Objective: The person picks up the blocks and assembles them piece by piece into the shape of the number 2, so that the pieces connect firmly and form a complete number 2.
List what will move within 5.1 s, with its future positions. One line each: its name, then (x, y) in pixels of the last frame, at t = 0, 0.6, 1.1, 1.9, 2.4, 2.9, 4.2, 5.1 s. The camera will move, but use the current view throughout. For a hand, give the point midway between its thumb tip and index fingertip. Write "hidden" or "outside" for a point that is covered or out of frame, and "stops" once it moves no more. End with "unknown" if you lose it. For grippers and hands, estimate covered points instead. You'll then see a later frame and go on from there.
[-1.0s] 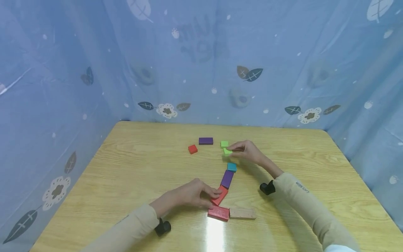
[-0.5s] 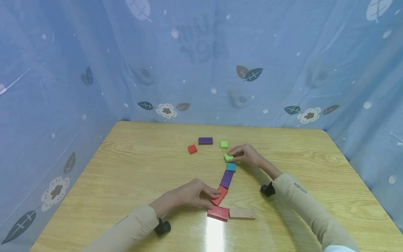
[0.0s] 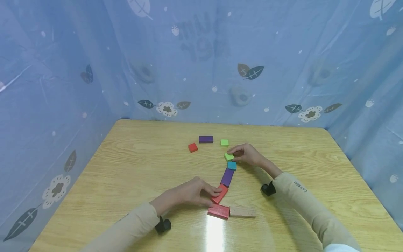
small green square block: (225, 143) (225, 143) (225, 143) (225, 143) (225, 143) hidden (229, 135) (230, 140)
right hand: (232, 158) (232, 158) (232, 157) (247, 121) (235, 128) (226, 133) (230, 133) (231, 139)

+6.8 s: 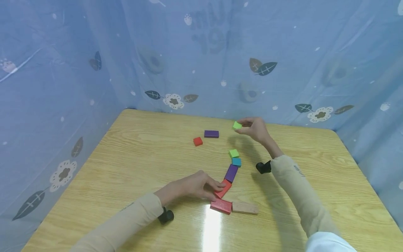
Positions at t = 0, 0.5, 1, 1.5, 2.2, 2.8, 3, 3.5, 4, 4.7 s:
small green square block: (237, 126) (228, 139) (226, 146) stops
right hand: (238, 127) (229, 140) (226, 148) (226, 151) (226, 149) (227, 147) (229, 143) (251, 148) (253, 199) (247, 212)

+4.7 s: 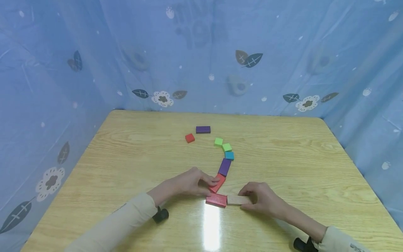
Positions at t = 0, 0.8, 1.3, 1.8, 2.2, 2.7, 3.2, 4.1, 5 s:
long purple block: (203, 130) (203, 130) (203, 130) (203, 130) (203, 130) (205, 130) (204, 126) (202, 138) (206, 145)
left hand: (216, 191) (217, 191) (217, 185) (207, 122) (203, 129) (204, 132) (203, 130) (201, 143) (205, 150)

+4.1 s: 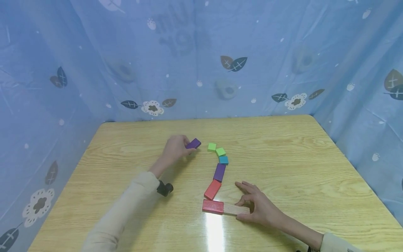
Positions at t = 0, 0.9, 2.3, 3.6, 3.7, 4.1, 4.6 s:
long purple block: (194, 144) (199, 150) stops
small red square block: hidden hidden hidden (182, 143) (182, 145) (179, 148) (179, 156)
left hand: (193, 149) (198, 156) (199, 155) (182, 146) (182, 146) (177, 154) (181, 161)

